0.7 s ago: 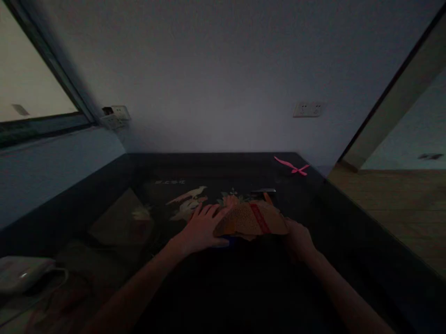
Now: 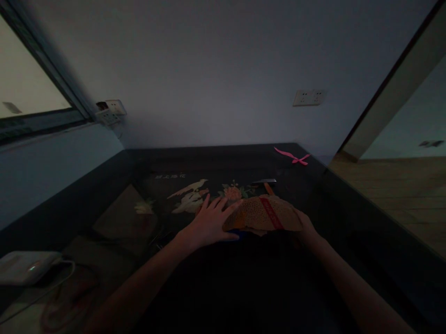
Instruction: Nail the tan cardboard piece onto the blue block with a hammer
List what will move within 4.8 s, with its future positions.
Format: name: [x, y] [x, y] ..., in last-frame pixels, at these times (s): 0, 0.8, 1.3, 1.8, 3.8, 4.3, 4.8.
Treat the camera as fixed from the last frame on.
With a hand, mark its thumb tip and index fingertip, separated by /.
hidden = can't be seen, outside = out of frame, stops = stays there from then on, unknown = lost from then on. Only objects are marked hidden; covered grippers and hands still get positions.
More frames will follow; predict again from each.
tan cardboard piece with red stripes: [263, 216] [248, 217] hidden hidden hidden [241, 215] [242, 216]
left hand: [239, 241]/[241, 202] [176, 253]/[181, 230] [206, 276]/[218, 251] [214, 273]/[224, 263] [188, 272]/[189, 272] [186, 270]/[188, 271] [189, 259]/[193, 260]

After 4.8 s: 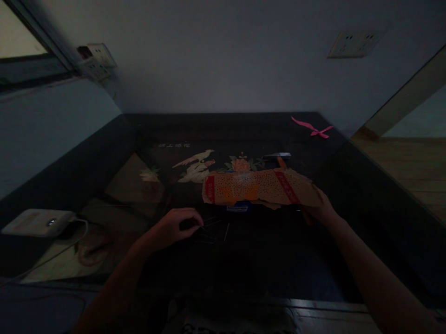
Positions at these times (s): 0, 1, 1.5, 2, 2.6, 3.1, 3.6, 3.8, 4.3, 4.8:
wooden-handled hammer: [284, 165] [284, 165] [284, 165] [296, 168] [303, 164] [259, 179] [251, 192] [253, 181] [252, 187] [252, 191]
thin metal nail: [204, 227] [201, 189] [225, 172] [224, 171] [225, 173] [223, 174] [225, 174] [225, 174] hidden hidden
left hand: [197, 226]/[201, 227] [198, 186]/[196, 185] [224, 171]/[223, 169] [223, 171]/[222, 169] [224, 176]/[224, 173] [224, 176]/[224, 175] [224, 176]/[224, 176] [225, 176]/[225, 176] [224, 177]/[223, 166] [224, 177]/[223, 166]

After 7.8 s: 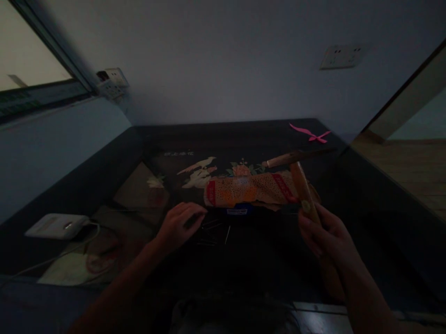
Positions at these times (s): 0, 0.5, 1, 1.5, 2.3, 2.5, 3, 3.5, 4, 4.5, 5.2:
wooden-handled hammer: [307, 200] [303, 201] [303, 201] [300, 202] [298, 201] [299, 193] [262, 193] [261, 197] [265, 189] [265, 191] [267, 200]
thin metal nail: hidden hidden [195, 215] [224, 172] [232, 178] [231, 179] [230, 179] [230, 180] [230, 180] [230, 180] hidden
left hand: [200, 215]/[205, 212] [205, 220]/[205, 222] [191, 217]/[192, 218] [223, 169]/[222, 162] [231, 180]/[232, 175] [230, 183]/[232, 176] [229, 183]/[227, 169] stops
right hand: [298, 216]/[293, 208] [295, 217]/[298, 219] [295, 218]/[298, 220] [291, 219]/[293, 217] [289, 220]/[289, 215] [292, 213]/[287, 199] [263, 208]/[256, 204] [264, 214]/[260, 213] [267, 210]/[262, 209] [265, 213]/[264, 212] [266, 216]/[264, 215]

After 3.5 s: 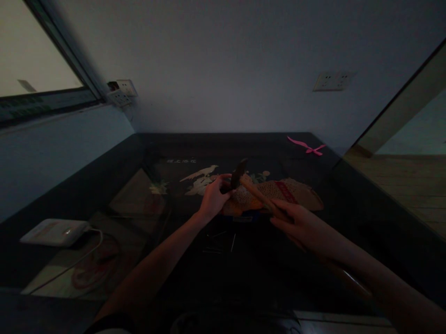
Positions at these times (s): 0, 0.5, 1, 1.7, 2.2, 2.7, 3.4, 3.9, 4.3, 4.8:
wooden-handled hammer: [268, 204] [272, 196] [272, 198] [275, 206] [285, 208] [295, 212] [291, 211] [287, 212] [287, 212] [292, 200]
thin metal nail: [233, 242] [233, 242] [233, 242] [233, 242] [233, 242] [233, 242] [236, 204] [238, 178] [240, 185] [239, 188]
left hand: [235, 191]/[233, 177] [235, 190]/[233, 177] [235, 190]/[233, 177] [235, 191]/[235, 178] [234, 191]/[235, 180] [229, 242]/[235, 242] [247, 248]/[246, 249] [238, 180]/[236, 177] [239, 187]/[240, 185] [239, 188]/[239, 186]
right hand: [272, 220]/[268, 220] [275, 216]/[270, 215] [274, 219]/[272, 218] [274, 222]/[272, 221] [282, 224]/[276, 213] [290, 229]/[284, 217] [286, 228]/[278, 214] [282, 228]/[276, 214] [282, 230]/[275, 214] [289, 220]/[279, 204]

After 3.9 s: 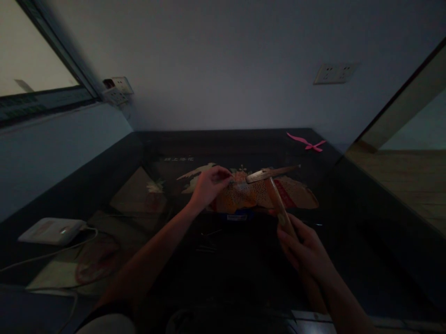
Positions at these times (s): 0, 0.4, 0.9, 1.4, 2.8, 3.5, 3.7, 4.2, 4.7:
wooden-handled hammer: [281, 212] [280, 212] [283, 201] [263, 199] [264, 195] [264, 201] [265, 201] [266, 201] [264, 206]
thin metal nail: [232, 176] [234, 183] [234, 186] hidden [229, 186] hidden hidden hidden hidden
left hand: [231, 178]/[230, 176] [233, 186]/[234, 184] [234, 187]/[234, 185] [234, 189]/[233, 181] stops
right hand: [275, 228]/[270, 213] [274, 230]/[270, 213] [279, 221]/[272, 204] [265, 217]/[258, 209] [267, 218]/[267, 215] [267, 220]/[264, 219] [267, 220]/[263, 217] [266, 222]/[264, 218] [266, 222]/[266, 221]

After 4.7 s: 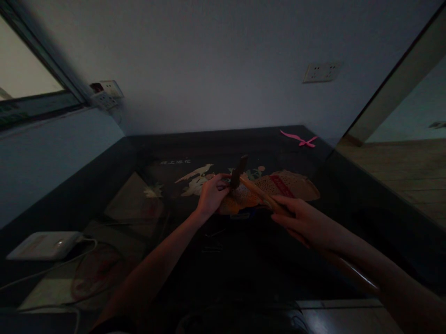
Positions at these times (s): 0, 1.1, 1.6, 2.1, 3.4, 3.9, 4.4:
wooden-handled hammer: [268, 200] [277, 192] [310, 198] [351, 186] [304, 214] stops
left hand: [232, 188]/[232, 178] [234, 188]/[234, 179] [232, 185]/[231, 173] [225, 206]/[221, 179] stops
right hand: [271, 217]/[270, 215] [278, 214]/[271, 205] [303, 217]/[299, 206] [325, 197]/[330, 187] [290, 189]/[291, 198] [278, 197]/[288, 211] [281, 198]/[293, 213]

